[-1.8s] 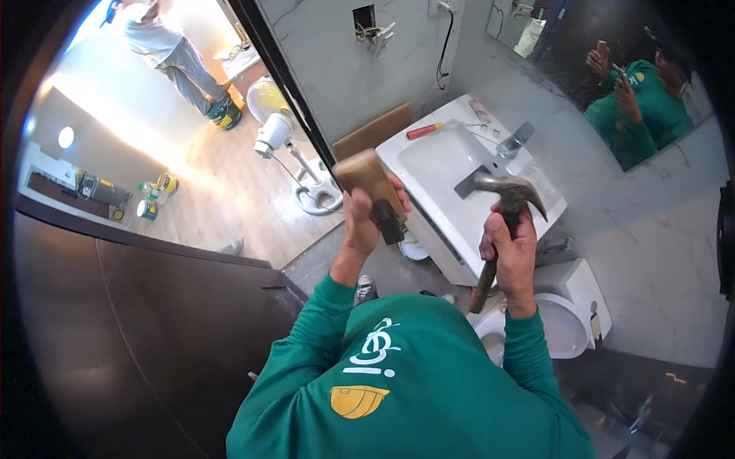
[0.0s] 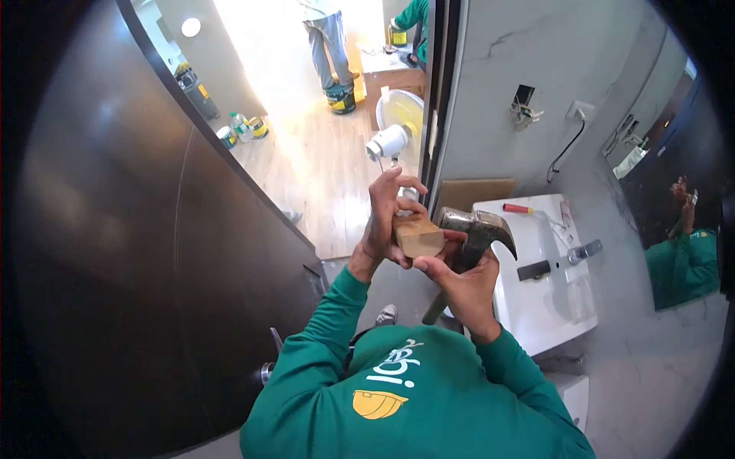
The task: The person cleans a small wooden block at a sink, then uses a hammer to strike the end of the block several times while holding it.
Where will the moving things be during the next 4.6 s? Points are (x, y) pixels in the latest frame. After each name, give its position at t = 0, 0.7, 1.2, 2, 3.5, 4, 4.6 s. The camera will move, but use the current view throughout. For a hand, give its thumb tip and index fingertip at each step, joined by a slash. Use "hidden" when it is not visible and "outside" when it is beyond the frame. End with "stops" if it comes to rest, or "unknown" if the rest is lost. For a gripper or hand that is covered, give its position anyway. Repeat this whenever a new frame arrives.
wooden hand plane: (417, 233) (419, 233) (420, 235) (418, 242) (448, 240) (510, 270) (534, 298)
claw hammer: (469, 247) (467, 242) (468, 246) (465, 256) (502, 292) (537, 311) (543, 331)
left hand: (411, 278)/(393, 166) (419, 271)/(397, 172) (428, 269)/(399, 173) (429, 263)/(404, 176) (440, 214)/(468, 234) (499, 245)/(523, 265) (533, 284)/(544, 289)
right hand: (416, 260)/(435, 234) (418, 254)/(435, 230) (418, 256)/(434, 232) (415, 266)/(435, 240) (482, 294)/(499, 277) (499, 304)/(535, 283) (526, 322)/(538, 306)

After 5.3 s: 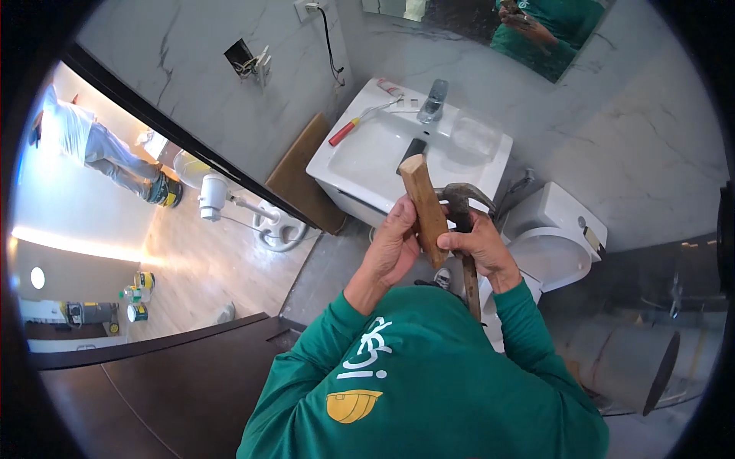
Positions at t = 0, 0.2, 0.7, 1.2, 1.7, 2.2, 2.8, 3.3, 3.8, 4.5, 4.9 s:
wooden hand plane: (425, 210) (425, 209) (409, 203) (365, 196) (366, 199) (406, 277) (341, 301) (322, 327) (332, 325) (325, 330) (323, 324)
claw hammer: (464, 224) (462, 221) (461, 219) (452, 243) (453, 235) (463, 255) (362, 267) (323, 299) (331, 299) (321, 304) (316, 297)
left hand: (405, 201)/(429, 194) (409, 208)/(426, 190) (394, 200)/(415, 188) (335, 186)/(373, 177) (340, 192)/(381, 182) (417, 295)/(396, 229) (358, 293)/(326, 256) (340, 320)/(302, 292) (353, 322)/(310, 289) (351, 326)/(310, 291) (347, 319)/(311, 284)
right hand: (439, 240)/(439, 211) (440, 240)/(438, 211) (430, 226)/(436, 196) (428, 249)/(429, 231) (433, 242)/(434, 221) (425, 305)/(430, 258) (353, 319)/(339, 287) (328, 339)/(316, 315) (336, 338)/(322, 312) (325, 341)/(315, 320) (319, 336)/(304, 313)

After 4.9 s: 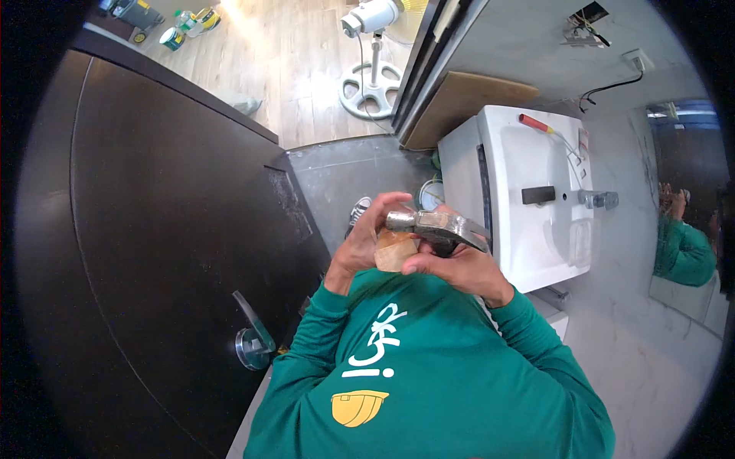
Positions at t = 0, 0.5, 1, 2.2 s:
wooden hand plane: (396, 249) (391, 200) (449, 139) (529, 196)
claw hammer: (441, 235) (471, 202) (512, 204) (521, 285)
left hand: (411, 262)/(408, 195) (412, 225)/(415, 173) (409, 118)/(470, 137) (526, 154)/(534, 203)
right hand: (405, 271)/(404, 229) (451, 217)/(446, 192) (513, 204)/(504, 205) (497, 293)/(516, 272)

